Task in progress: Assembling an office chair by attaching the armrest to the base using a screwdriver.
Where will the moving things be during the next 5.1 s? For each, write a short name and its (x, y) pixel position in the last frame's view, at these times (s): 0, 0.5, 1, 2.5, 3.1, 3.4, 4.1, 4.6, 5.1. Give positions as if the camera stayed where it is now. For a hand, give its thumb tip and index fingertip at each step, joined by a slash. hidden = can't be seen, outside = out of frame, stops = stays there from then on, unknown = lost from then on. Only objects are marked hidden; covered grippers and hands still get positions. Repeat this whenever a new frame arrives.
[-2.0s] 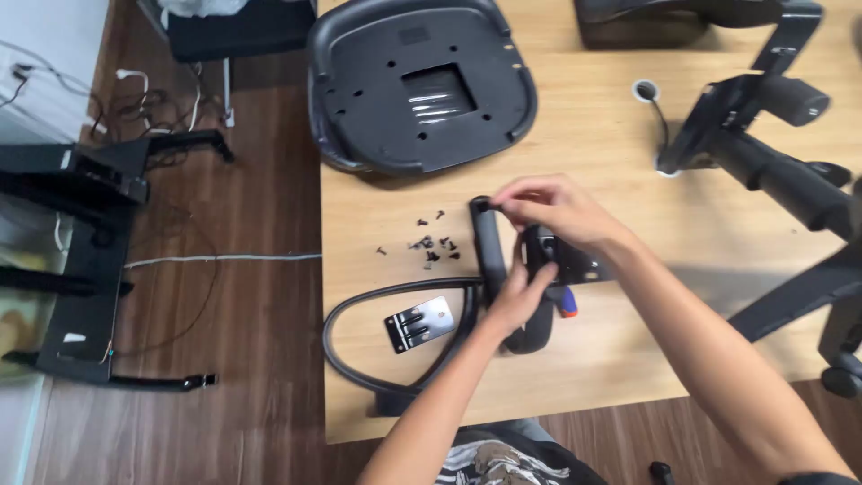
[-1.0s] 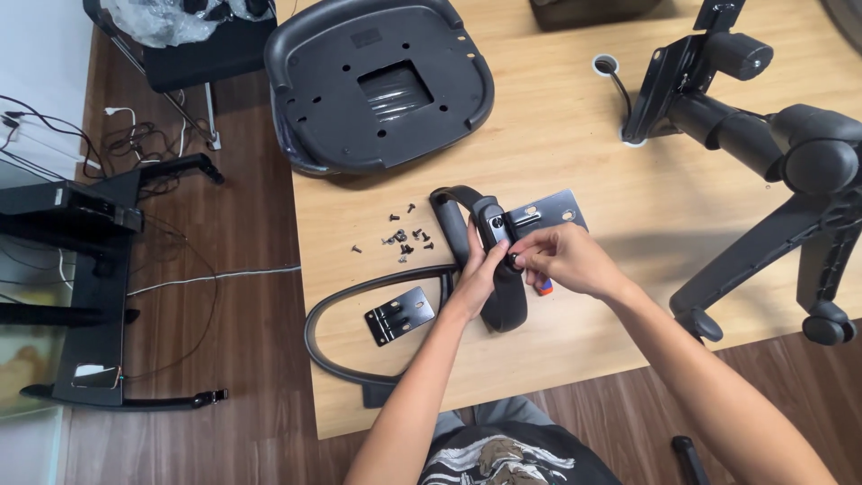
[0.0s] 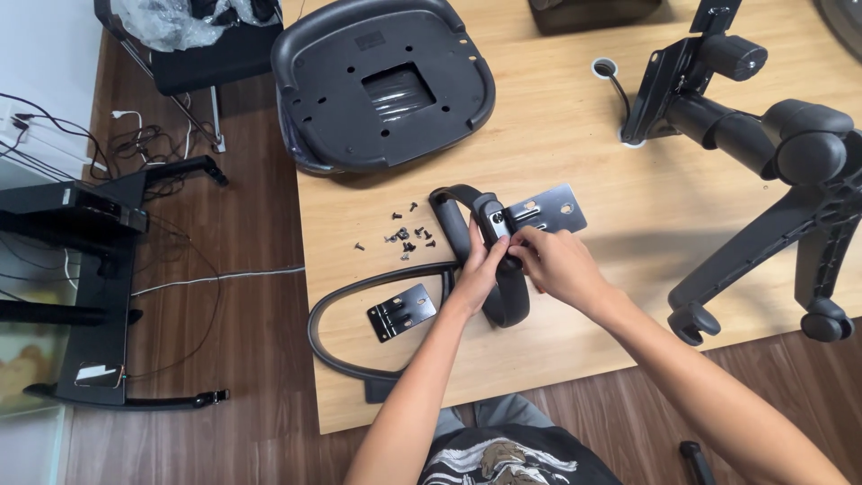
orange and blue screwdriver: (541, 275) (541, 275) (530, 259) (547, 228) (547, 233) (537, 236) (534, 236) (534, 235) (540, 231)
left hand: (505, 238)/(480, 207) (503, 238)/(476, 208) (503, 235)/(479, 204) (503, 232)/(474, 202) (509, 234)/(479, 203) (508, 234)/(479, 202) (510, 234)/(492, 197) stops
right hand: (512, 247)/(514, 252) (514, 239)/(519, 235) (532, 272)/(556, 256) (582, 238)/(564, 207) (584, 246)/(553, 215) (574, 246)/(549, 227) (558, 244)/(553, 220) (557, 237)/(561, 216) (552, 232)/(556, 193)

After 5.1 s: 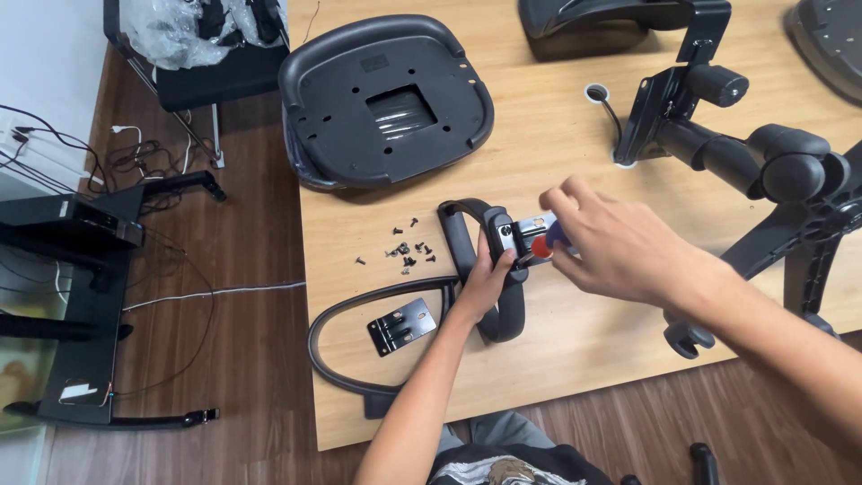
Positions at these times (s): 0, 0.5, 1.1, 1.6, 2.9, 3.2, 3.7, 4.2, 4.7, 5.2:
orange and blue screwdriver: (543, 245) (541, 246) (545, 245) (544, 246) (544, 246) (546, 247) (534, 253) (525, 249) stops
right hand: (554, 247)/(558, 210) (549, 231)/(569, 219) (559, 242)/(567, 218) (553, 240)/(576, 227) (558, 232)/(570, 218) (569, 254)/(552, 206) (539, 229)/(559, 230) (530, 238)/(547, 222) (515, 240)/(537, 225) (532, 255)/(536, 231)

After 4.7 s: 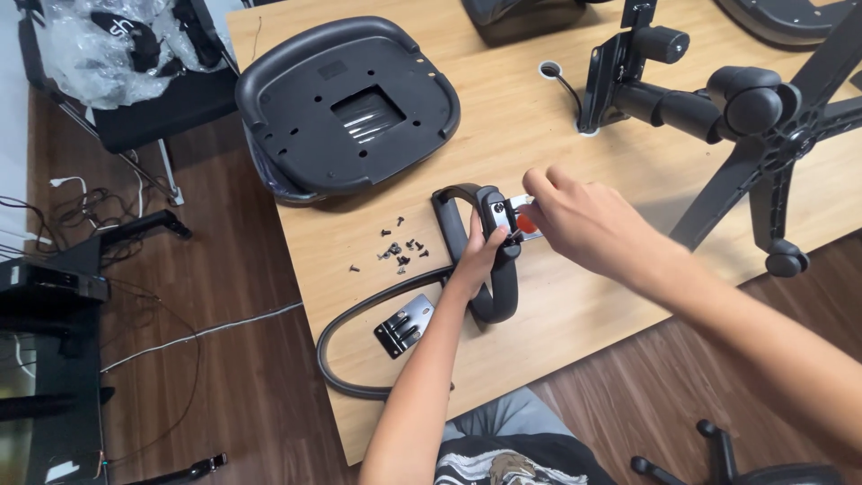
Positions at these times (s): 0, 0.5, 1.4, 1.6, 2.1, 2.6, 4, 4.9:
left hand: (507, 225)/(489, 200) (505, 224)/(487, 196) (498, 225)/(480, 196) (498, 223)/(483, 195) (495, 222)/(478, 197) (491, 222)/(474, 196) stops
right hand: (524, 213)/(542, 196) (544, 225)/(544, 201) (532, 209)/(558, 196) (555, 223)/(538, 195) (545, 236)/(529, 201) (528, 202)/(556, 199) (534, 215)/(524, 191) (518, 198)/(536, 188)

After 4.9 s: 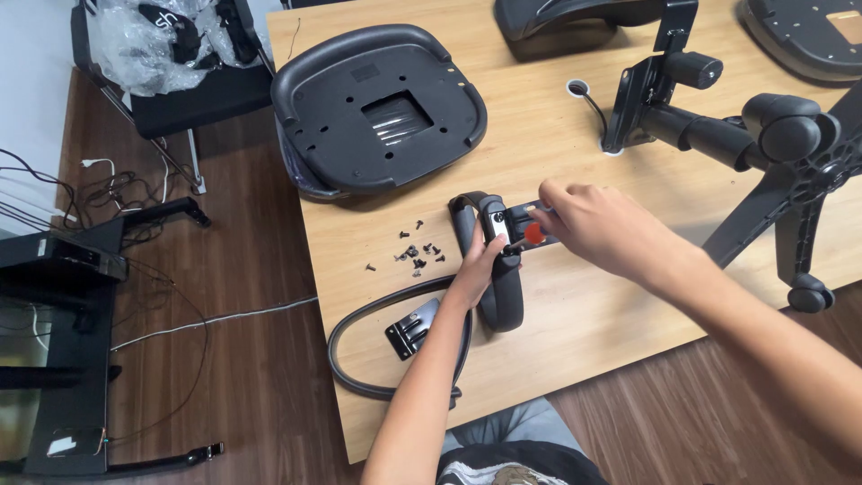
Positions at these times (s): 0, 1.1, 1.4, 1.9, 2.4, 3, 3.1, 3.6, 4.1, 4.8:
black loop armrest: (489, 260) (491, 262) (489, 261) (490, 262) (490, 265) (492, 263) (493, 263) (493, 263) (492, 266) (509, 236)
metal bracket plate: (525, 222) (524, 225) (524, 222) (522, 224) (526, 229) (534, 227) (537, 228) (536, 228) (538, 227) (579, 234)
orange and blue screwdriver: (535, 233) (532, 236) (529, 238) (527, 245) (529, 243) (541, 242) (544, 242) (547, 249) (560, 248) (608, 203)
left hand: (507, 235)/(488, 208) (508, 236)/(492, 209) (504, 235)/(494, 211) (505, 237)/(493, 211) (509, 239)/(502, 215) (511, 237)/(502, 212) (514, 237)/(503, 212) (514, 241)/(500, 215) (510, 243)/(491, 221) (547, 224)/(531, 194)
right hand: (537, 215)/(555, 206) (545, 240)/(550, 214) (528, 237)/(565, 219) (540, 251)/(559, 225) (528, 240)/(559, 226) (546, 229)/(561, 230) (548, 228)/(564, 232) (557, 247)/(567, 238) (569, 248)/(575, 227) (610, 220)/(623, 200)

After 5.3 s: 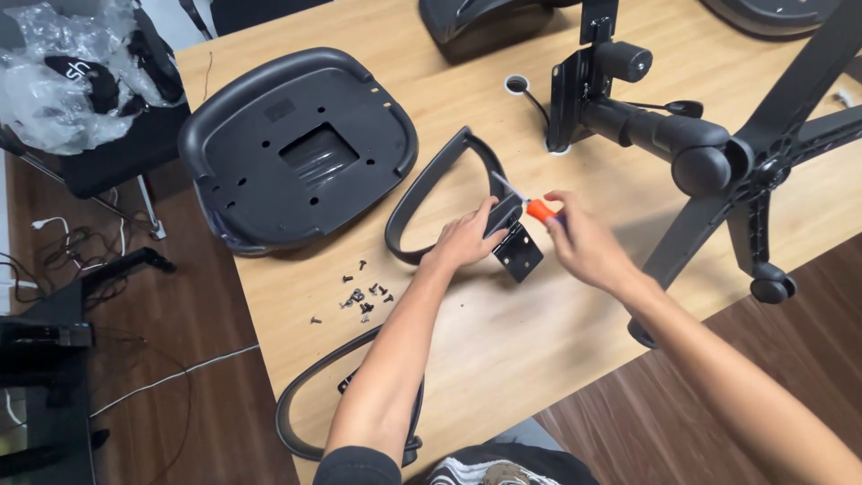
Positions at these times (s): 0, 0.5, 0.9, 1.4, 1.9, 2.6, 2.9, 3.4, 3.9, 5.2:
black loop armrest: (454, 202) (468, 192) stops
metal bracket plate: (517, 252) (507, 259) (500, 253) (493, 246) stops
orange and blue screwdriver: (539, 210) (522, 209) (526, 206) (449, 268) (445, 287) (436, 300) stops
black loop armrest: (350, 399) (350, 399) (350, 399) (350, 399) (350, 399) (350, 399) (350, 399) (368, 371) (335, 348) (307, 362)
metal bracket plate: (350, 383) (350, 383) (350, 383) (350, 383) (350, 383) (371, 350) (371, 352) (404, 322) (395, 302) (348, 334)
left hand: (504, 233)/(495, 200) (503, 239)/(506, 207) (499, 240)/(500, 206) (383, 278)/(384, 265) (349, 339)/(349, 330) (375, 376)/(352, 351) (375, 361)/(355, 345) (406, 445)/(394, 391) (402, 392)/(395, 361) (316, 348)/(322, 325)
right hand: (551, 222)/(550, 195) (524, 224)/(523, 205) (525, 219)/(531, 202) (458, 280)/(464, 265) (451, 298)/(458, 276) (406, 326)/(421, 329) (388, 366)/(377, 337) (424, 317)/(415, 313) (417, 301)/(410, 290) (342, 328)/(342, 322)

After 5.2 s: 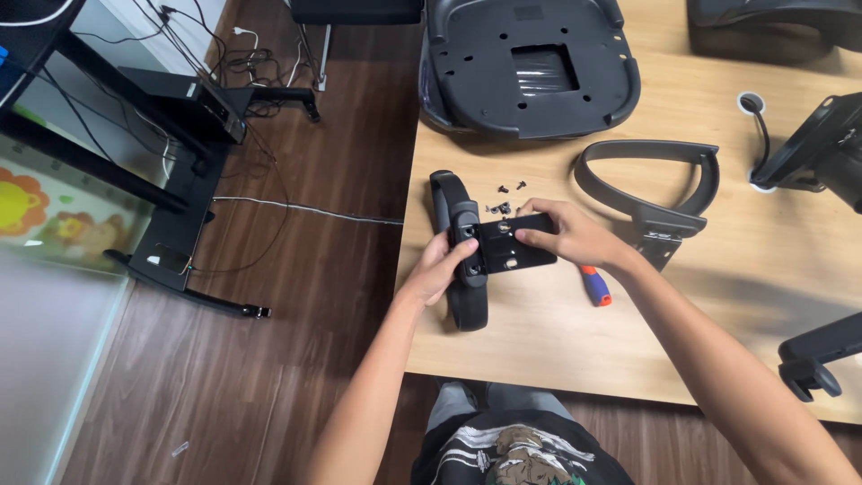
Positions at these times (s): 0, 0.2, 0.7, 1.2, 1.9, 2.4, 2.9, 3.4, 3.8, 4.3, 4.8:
black loop armrest: (459, 251) (450, 246) (441, 225) (443, 216) (444, 222) stops
metal bracket plate: (515, 244) (489, 217) (471, 190) (484, 191) (497, 197) (495, 214) (498, 207) (499, 211) (500, 213) (501, 211) (506, 194)
small black screw: hidden hidden hidden hidden (491, 171) (461, 192) stops
left hand: (475, 243)/(478, 230) (452, 224)/(457, 224) (431, 198)/(441, 199) (445, 194)/(450, 196) (464, 199)/(469, 196) (473, 204)/(477, 198) (474, 203)/(478, 196) (474, 203)/(478, 194) (478, 203)/(481, 193) (480, 204)/(484, 194) (468, 196)/(473, 195)
right hand: (519, 235)/(516, 231) (533, 184)/(522, 195) (520, 230)/(517, 217) (508, 223)/(509, 216) (498, 177)/(493, 163) (473, 204)/(461, 187) (471, 198)/(467, 183) (467, 201)/(468, 188) (469, 184)/(464, 173) (469, 186)/(466, 173) (534, 185)/(537, 179)

